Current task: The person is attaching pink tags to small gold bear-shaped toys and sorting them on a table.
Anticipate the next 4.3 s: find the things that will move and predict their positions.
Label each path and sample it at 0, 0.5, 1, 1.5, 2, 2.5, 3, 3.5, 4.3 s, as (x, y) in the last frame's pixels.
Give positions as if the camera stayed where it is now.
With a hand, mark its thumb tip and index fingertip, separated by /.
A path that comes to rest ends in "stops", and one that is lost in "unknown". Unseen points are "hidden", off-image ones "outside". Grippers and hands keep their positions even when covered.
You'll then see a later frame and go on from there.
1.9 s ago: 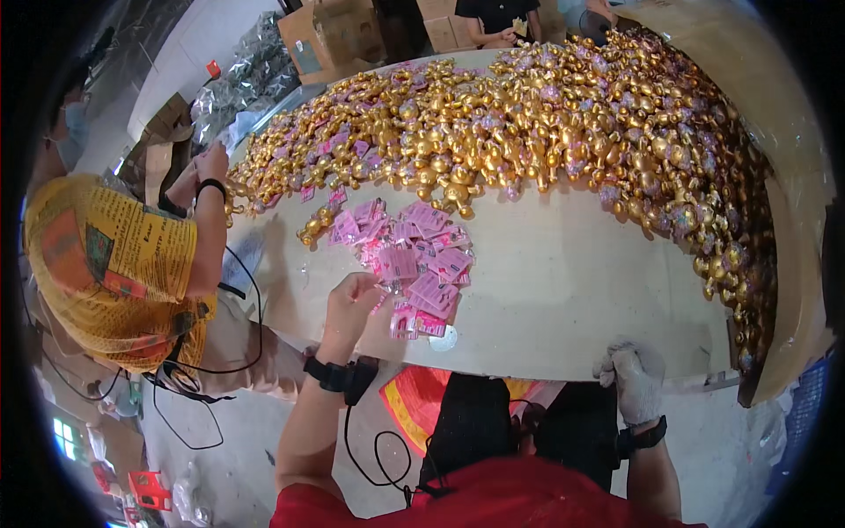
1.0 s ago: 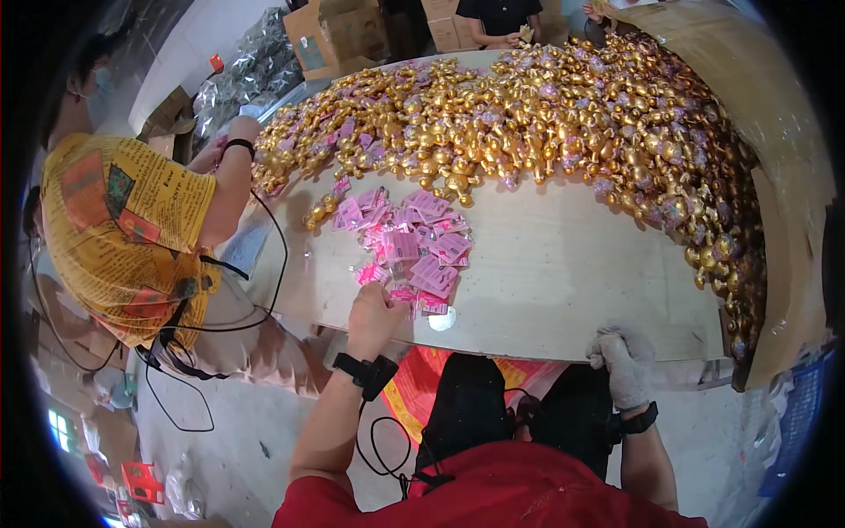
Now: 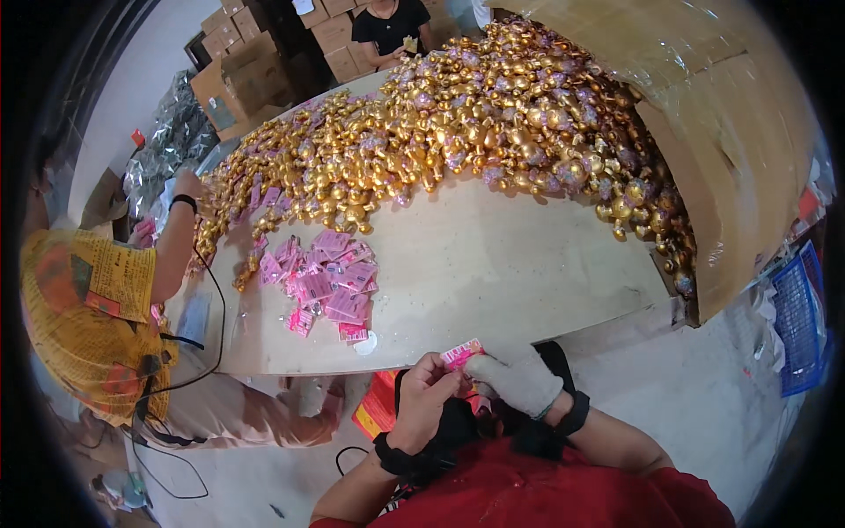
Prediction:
pink tag: (461, 354) (473, 382) (477, 383) hidden hidden hidden hidden hidden hidden
gold bear toy: hidden hidden hidden hidden hidden hidden hidden (478, 231) (435, 327)
left hand: (458, 375)/(458, 361) (453, 369)/(462, 353) (443, 354)/(440, 352) (502, 383)/(498, 376) (506, 365)/(495, 361) (510, 247)/(503, 248) (510, 190)/(510, 184) (480, 257)/(484, 256) (404, 338)/(415, 313)
right hand: (470, 366)/(467, 367) (481, 382)/(470, 367) (486, 388)/(482, 372) (487, 399)/(473, 339) (500, 375)/(502, 363) (564, 289)/(557, 290) (579, 284)/(573, 291) (580, 275)/(572, 287) (489, 338)/(472, 342)

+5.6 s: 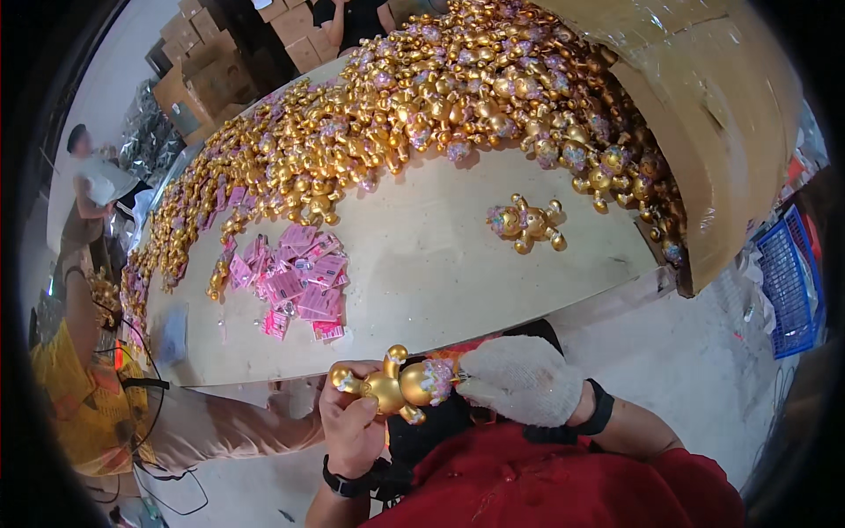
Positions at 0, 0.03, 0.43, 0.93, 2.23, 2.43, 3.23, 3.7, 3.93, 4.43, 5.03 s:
gold bear toy: (395, 385) (395, 386) (404, 409) (413, 424) (223, 270) hidden hidden hidden hidden hidden hidden
pink tag: (275, 323) (275, 323) (275, 323) (275, 323) (275, 323) (275, 323) (275, 324) (253, 339) (346, 355) (464, 371) hidden
left hand: (370, 400)/(368, 371) (371, 401)/(369, 371) (386, 425)/(374, 397) (396, 436)/(381, 410) (196, 282)/(211, 262) (155, 251)/(165, 244) (275, 326)/(264, 326) (247, 322)/(248, 317) (346, 322)/(344, 314) (442, 369)/(447, 350) (479, 390)/(476, 378)
right hand: (464, 390)/(467, 372) (465, 391)/(467, 372) (466, 415)/(478, 403) (470, 427)/(477, 416) (532, 290)/(523, 290) (529, 295)/(523, 292) (522, 304)/(520, 301) (519, 305)/(516, 298) (490, 336)/(476, 298) (486, 376)/(477, 369) (466, 416)/(455, 351)

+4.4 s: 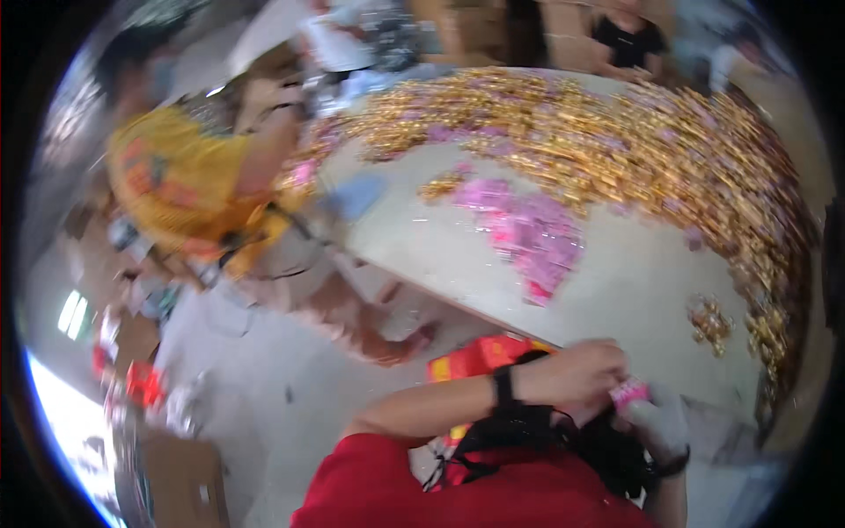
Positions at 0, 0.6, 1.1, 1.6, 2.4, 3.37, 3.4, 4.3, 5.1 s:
pink tag: (630, 393) hidden hidden (669, 469) hidden hidden hidden hidden hidden
gold bear toy: (709, 323) (709, 323) (709, 323) (709, 323) (709, 323) (678, 291) (671, 291) (603, 331) (599, 331)
left hand: (611, 382)/(622, 372) (620, 416)/(622, 407) (633, 416)/(632, 410) (636, 425)/(639, 422) (650, 414)/(647, 407) (666, 277)/(670, 288) (654, 274)/(664, 289) (587, 313)/(611, 316) (581, 309)/(600, 305)
right hand: (628, 410)/(624, 401) (603, 428)/(636, 375) (619, 429)/(634, 396) (619, 443)/(613, 412) (642, 423)/(644, 419) (676, 411)/(663, 413) (676, 411)/(663, 414) (633, 388)/(624, 386) (624, 384)/(630, 369)

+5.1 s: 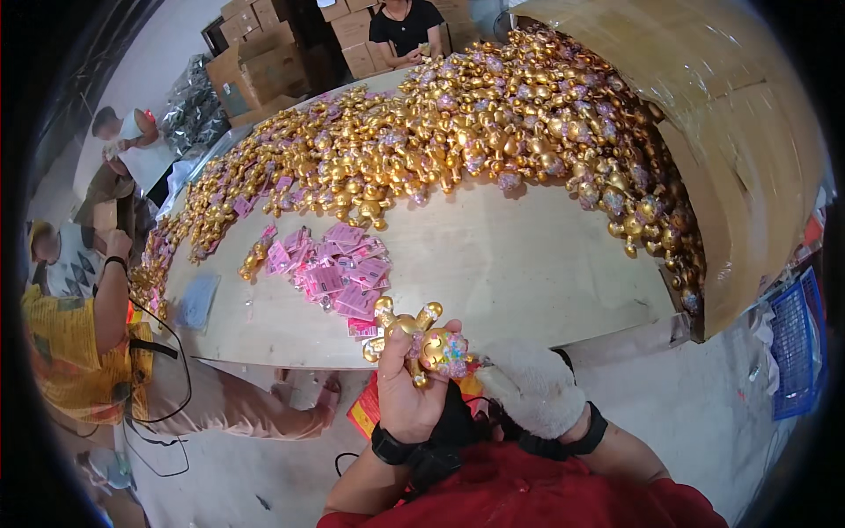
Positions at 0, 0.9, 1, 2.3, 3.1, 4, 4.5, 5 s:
gold bear toy: (419, 345) (426, 357) (426, 361) (432, 368) (424, 347) (248, 260) hidden hidden
pink tag: (323, 280) (323, 280) (323, 280) (323, 280) (323, 280) (323, 280) (323, 280) (299, 252)
left hand: (393, 330)/(417, 313) (433, 359)/(417, 327) (431, 360)/(420, 325) (450, 371)/(425, 331) (416, 342)/(420, 326) (231, 253)/(246, 248) (296, 278)/(299, 285) (299, 258)/(300, 265)
right hand: (481, 377)/(482, 359) (486, 389)/(483, 375) (487, 386)/(484, 377) (490, 388)/(484, 380) (491, 387)/(474, 399) (530, 311)/(524, 308) (532, 320)/(529, 314) (533, 313)/(530, 309)

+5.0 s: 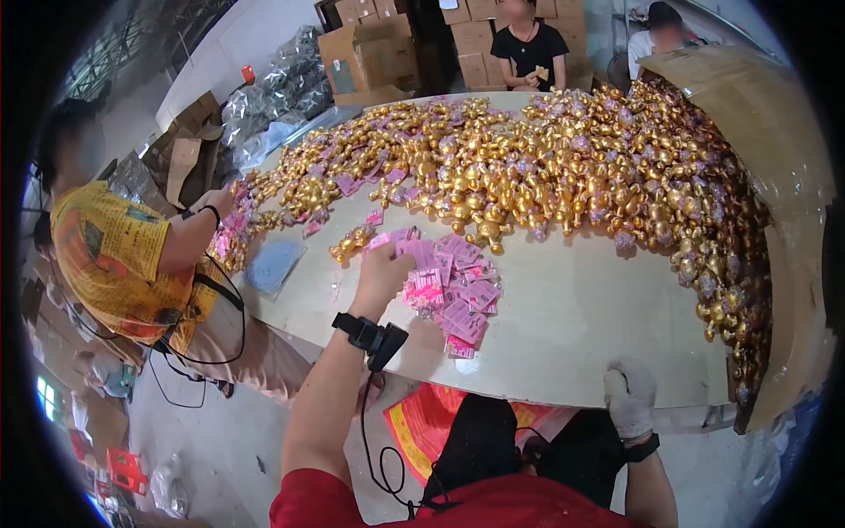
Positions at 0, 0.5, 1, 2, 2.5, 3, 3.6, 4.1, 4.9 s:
pink tag: (415, 255) (502, 310) (564, 393) hidden hidden hidden hidden hidden hidden
gold bear toy: hidden hidden hidden hidden hidden hidden hidden (537, 220) (543, 391)
left hand: (411, 260)/(409, 266) (488, 312)/(494, 310) (554, 411)/(558, 411) (547, 433)/(544, 430) (564, 442)/(559, 436) (568, 423)/(563, 414) (549, 222)/(526, 212) (527, 226)/(526, 231) (524, 375)/(522, 355)
right hand: (616, 372)/(615, 368) (605, 364)/(594, 362) (568, 398)/(549, 403) (538, 461)/(543, 414) (556, 446)/(555, 424) (568, 430)/(562, 421) (632, 382)/(631, 375) (626, 385)/(630, 376) (587, 427)/(574, 417)

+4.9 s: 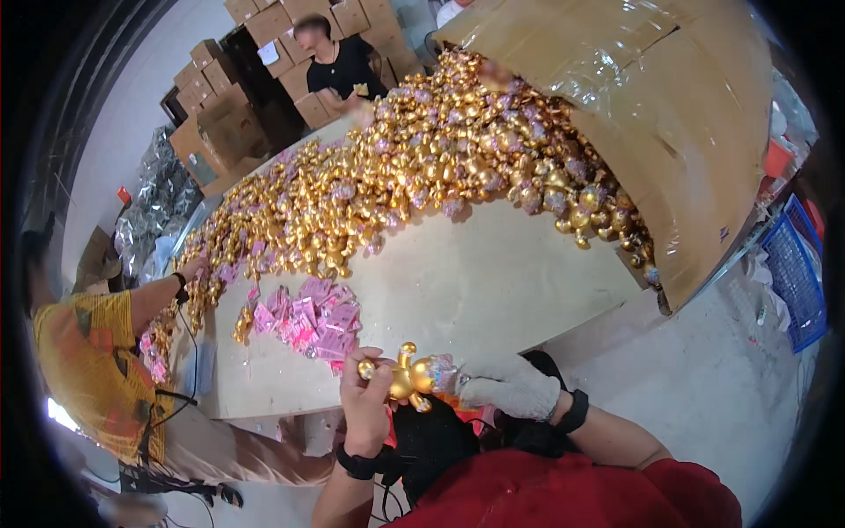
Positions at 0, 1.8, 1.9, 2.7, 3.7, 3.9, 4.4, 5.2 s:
gold bear toy: (408, 375) (412, 446) (412, 446) (418, 447) (429, 445) (429, 449) (422, 452) (429, 453)
left hand: (385, 369)/(378, 353) (389, 444)/(377, 433) (390, 445)/(378, 435) (401, 448)/(389, 439) (422, 448)/(390, 435) (422, 454)/(391, 439) (404, 453)/(387, 445) (424, 459)/(391, 447)
right hand: (466, 389)/(453, 385) (468, 441)/(473, 429) (468, 442)/(473, 430) (468, 447)/(476, 438) (473, 443)/(476, 447) (472, 444)/(478, 440) (472, 447)/(475, 438) (471, 445)/(481, 449)

